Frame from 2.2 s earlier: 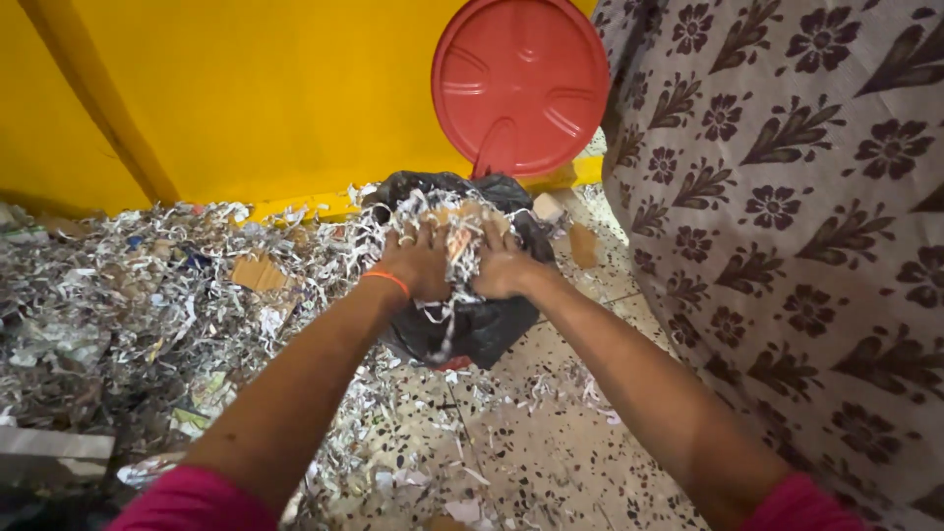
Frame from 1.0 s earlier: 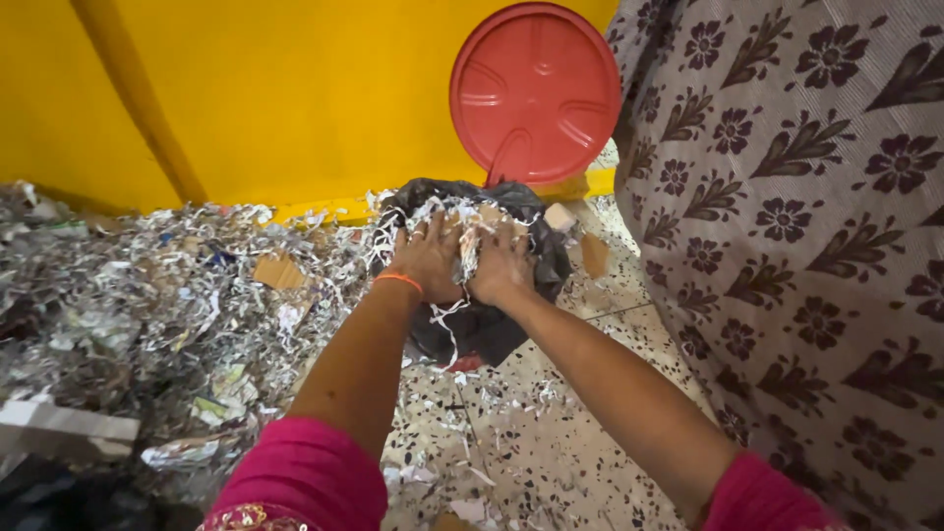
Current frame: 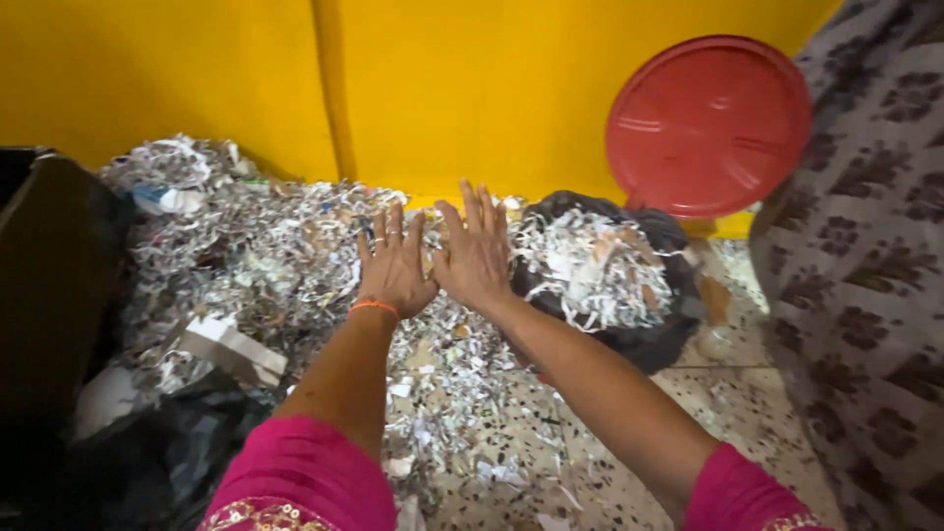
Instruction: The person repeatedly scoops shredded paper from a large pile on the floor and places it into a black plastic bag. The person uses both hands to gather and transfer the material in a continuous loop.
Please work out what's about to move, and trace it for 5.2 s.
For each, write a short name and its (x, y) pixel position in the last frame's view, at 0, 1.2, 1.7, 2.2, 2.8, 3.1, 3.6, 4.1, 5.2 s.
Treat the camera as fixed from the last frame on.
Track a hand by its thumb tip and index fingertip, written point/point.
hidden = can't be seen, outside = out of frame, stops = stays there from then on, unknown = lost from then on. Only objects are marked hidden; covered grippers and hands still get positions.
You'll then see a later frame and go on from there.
bunch of shredded paper: hidden hidden hidden (388, 265) (376, 275) (375, 283) (375, 289) (376, 206) (629, 88)
left hand: (436, 266)/(416, 212) (346, 329)/(350, 290) (384, 330)/(387, 319) (362, 273)/(368, 232) (358, 285)/(362, 269) (360, 312)/(365, 280) (351, 284)/(361, 284) (337, 218)/(352, 197) (563, 97)/(598, 52)
right hand: (441, 253)/(443, 203) (400, 329)/(396, 319) (436, 326)/(445, 322) (404, 265)/(433, 217) (389, 292)/(384, 271) (396, 316)/(377, 283) (404, 305)/(378, 284) (429, 215)/(402, 203) (719, 96)/(693, 71)

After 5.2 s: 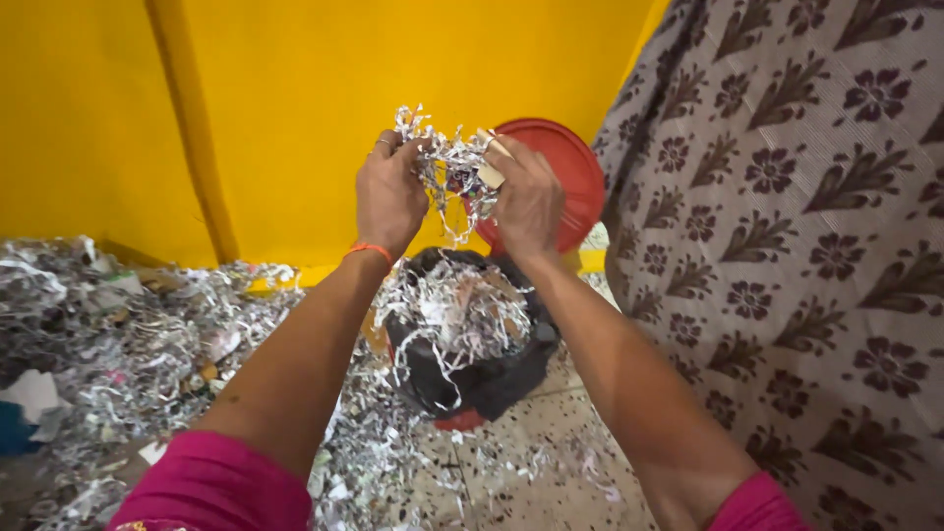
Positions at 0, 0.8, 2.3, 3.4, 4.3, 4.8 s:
bunch of shredded paper: (450, 165) (468, 303) hidden hidden hidden hidden
bunch of shredded paper: hidden hidden hidden (294, 374) (284, 350) (291, 229)
left hand: (406, 175)/(425, 143) (474, 340)/(458, 291) (425, 290)/(416, 248) (285, 404)/(295, 385) (242, 376)/(249, 367) (245, 254)/(246, 223)
right hand: (507, 166)/(488, 152) (483, 328)/(483, 294) (441, 286)/(443, 249) (328, 390)/(288, 358) (333, 347)/(308, 329) (344, 235)/(324, 212)

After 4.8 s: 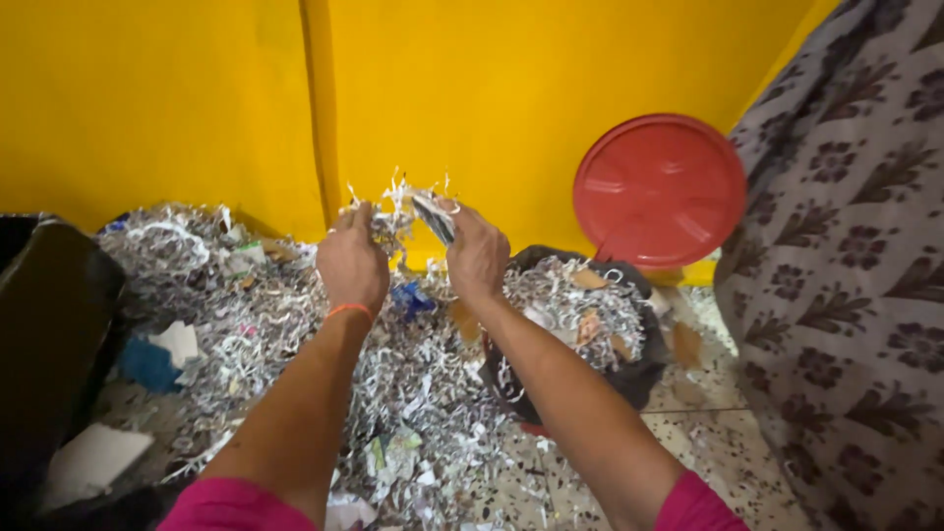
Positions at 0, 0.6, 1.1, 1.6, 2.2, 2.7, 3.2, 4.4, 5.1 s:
bunch of shredded paper: (409, 215) (567, 106) (627, 210) (572, 307) (564, 318) (563, 312) stops
bunch of shredded paper: hidden hidden hidden hidden hidden hidden hidden (413, 382) (407, 276)
left hand: (363, 236)/(366, 206) (529, 123)/(531, 69) (577, 221)/(591, 179) (572, 352)/(563, 324) (561, 385)/(550, 367) (562, 355)/(556, 336) (568, 336)/(569, 278) (385, 388)/(393, 385) (369, 294)/(378, 279)
right hand: (460, 227)/(443, 202) (621, 158)/(618, 109) (674, 255)/(675, 221) (599, 322)/(594, 313) (588, 382)/(568, 336) (572, 365)/(572, 326) (584, 321)/(595, 296) (441, 399)/(423, 379) (459, 292)/(446, 279)

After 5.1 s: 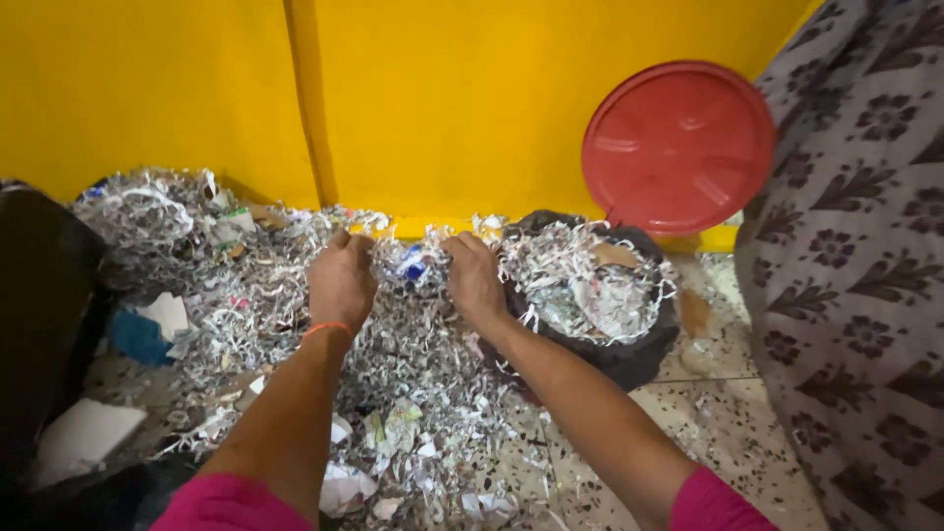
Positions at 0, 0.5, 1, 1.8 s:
bunch of shredded paper: (401, 245) (467, 94) (652, 63) (581, 278)
left hand: (360, 265)/(369, 249) (400, 89)/(408, 72) (588, 62)/(611, 31) (570, 344)/(571, 275)
right hand: (460, 262)/(444, 248) (548, 127)/(531, 90) (721, 111)/(723, 66) (570, 325)/(585, 270)

